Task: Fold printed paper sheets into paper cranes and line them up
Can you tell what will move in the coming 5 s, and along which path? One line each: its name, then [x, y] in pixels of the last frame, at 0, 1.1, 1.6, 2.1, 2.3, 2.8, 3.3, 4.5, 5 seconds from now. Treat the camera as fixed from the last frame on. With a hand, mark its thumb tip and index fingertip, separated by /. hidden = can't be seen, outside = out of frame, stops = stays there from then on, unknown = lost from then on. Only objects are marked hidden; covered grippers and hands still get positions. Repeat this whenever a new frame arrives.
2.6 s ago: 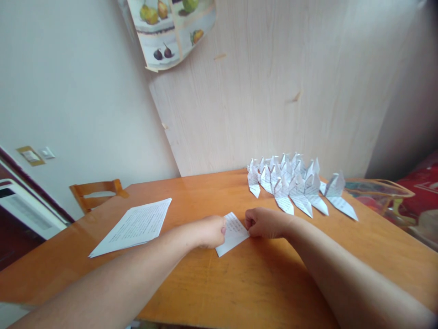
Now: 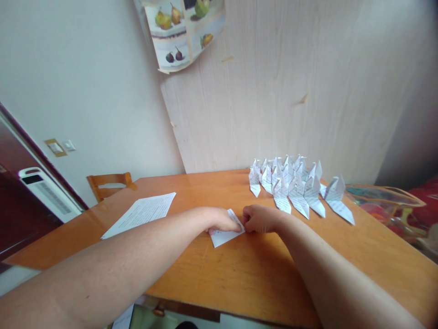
left hand: [240, 236]/[234, 234] [245, 236]/[232, 234] [246, 236]/[233, 233] [240, 227]/[232, 230] [224, 226]/[220, 231] [224, 248]/[216, 235] [207, 237]/[217, 235] [222, 225]/[224, 221] [223, 228]/[228, 218]
right hand: [250, 232]/[246, 230] [243, 228]/[248, 228] [251, 230]/[249, 229] [243, 228]/[245, 225] [243, 226]/[245, 224] [249, 226]/[249, 225] [250, 226]/[250, 224] [251, 226]/[254, 229] [245, 227]/[249, 234]

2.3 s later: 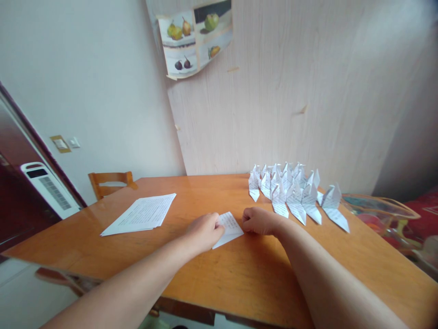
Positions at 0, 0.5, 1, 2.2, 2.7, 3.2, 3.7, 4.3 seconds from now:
partly folded printed paper sheet: [229, 228] [225, 228] [227, 237] stops
left hand: [223, 227]/[219, 232] [222, 249]/[215, 236] [206, 237]/[216, 237] [221, 227]/[223, 223] [221, 229]/[227, 220] [224, 234]/[215, 224] [224, 238]/[216, 226] [225, 237]/[220, 223]
right hand: [241, 229]/[244, 227] [248, 230]/[247, 228] [249, 229]/[248, 227] [249, 229]/[252, 232] [243, 230]/[247, 236] [242, 226]/[245, 232] [240, 225]/[241, 230] [239, 225]/[231, 211]

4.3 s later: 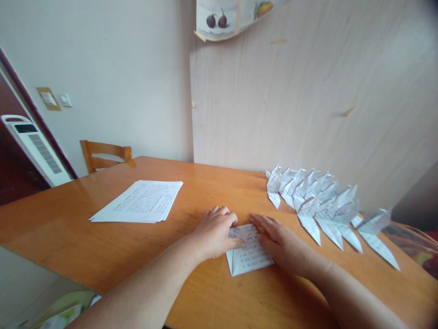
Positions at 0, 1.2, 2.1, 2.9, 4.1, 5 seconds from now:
left hand: [244, 248]/[237, 229] [239, 236]/[242, 237] [242, 244]/[244, 237] [241, 248]/[244, 237] [242, 272]/[237, 255] [240, 263]/[233, 256]
right hand: [262, 236]/[250, 216] [259, 242]/[254, 237] [263, 261]/[253, 244] [259, 259]/[254, 246] [254, 255]/[258, 260] [253, 254]/[249, 252]

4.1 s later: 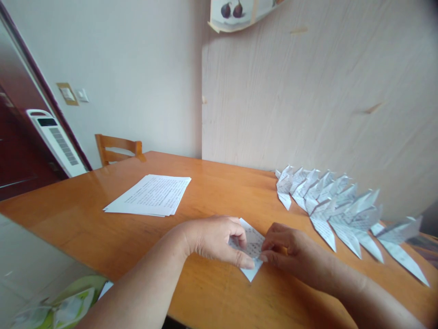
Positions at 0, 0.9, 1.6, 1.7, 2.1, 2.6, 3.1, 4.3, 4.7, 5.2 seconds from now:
partly folded printed paper sheet: [251, 249] [252, 250] [248, 251] [247, 251] [248, 251] [249, 251] [250, 252] [255, 252] [260, 252] [259, 253]
left hand: [252, 272]/[246, 254] [250, 263]/[242, 255] [228, 245]/[236, 250] [229, 245]/[236, 249] [228, 249]/[236, 249] [230, 254]/[235, 249] [228, 253]/[234, 251] [231, 253]/[251, 252] [242, 262]/[251, 260] [246, 261]/[256, 250]
right hand: [264, 256]/[268, 262] [263, 255]/[259, 252] [274, 269]/[270, 275] [276, 273]/[268, 275] [277, 270]/[269, 279] [266, 255]/[271, 270] [261, 248]/[269, 262] [265, 243]/[270, 253] [269, 236]/[271, 243] [269, 237]/[270, 244]

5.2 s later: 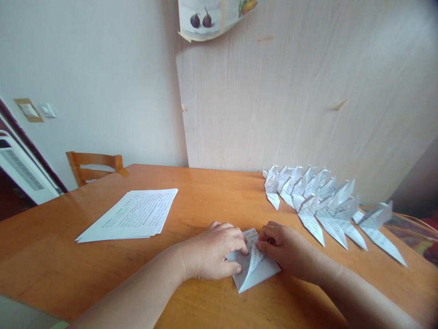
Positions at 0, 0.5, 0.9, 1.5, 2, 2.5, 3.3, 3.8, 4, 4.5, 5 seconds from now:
left hand: [240, 273]/[250, 259] [250, 283]/[246, 267] [251, 284]/[248, 265] [248, 285]/[257, 235] [248, 285]/[260, 228] [250, 286]/[257, 240] [248, 284]/[249, 263] [247, 285]/[254, 244] [247, 286]/[254, 244] [247, 285]/[258, 240] [248, 285]/[260, 241]

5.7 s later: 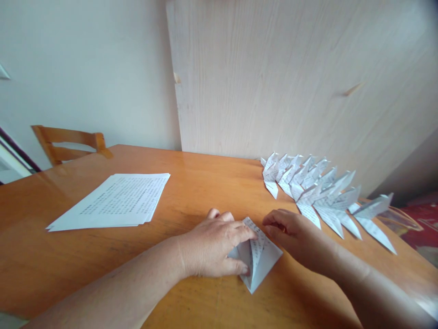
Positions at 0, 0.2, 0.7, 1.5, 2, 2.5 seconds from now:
left hand: [248, 274]/[258, 244] [247, 276]/[261, 246] [250, 276]/[261, 247] [252, 281]/[257, 251] [253, 284]/[258, 253] [254, 289]/[259, 254]
right hand: [268, 227]/[266, 233] [274, 234]/[265, 242] [282, 274]/[256, 266] [282, 285]/[254, 278] [276, 290]/[248, 282] [280, 292]/[245, 277]

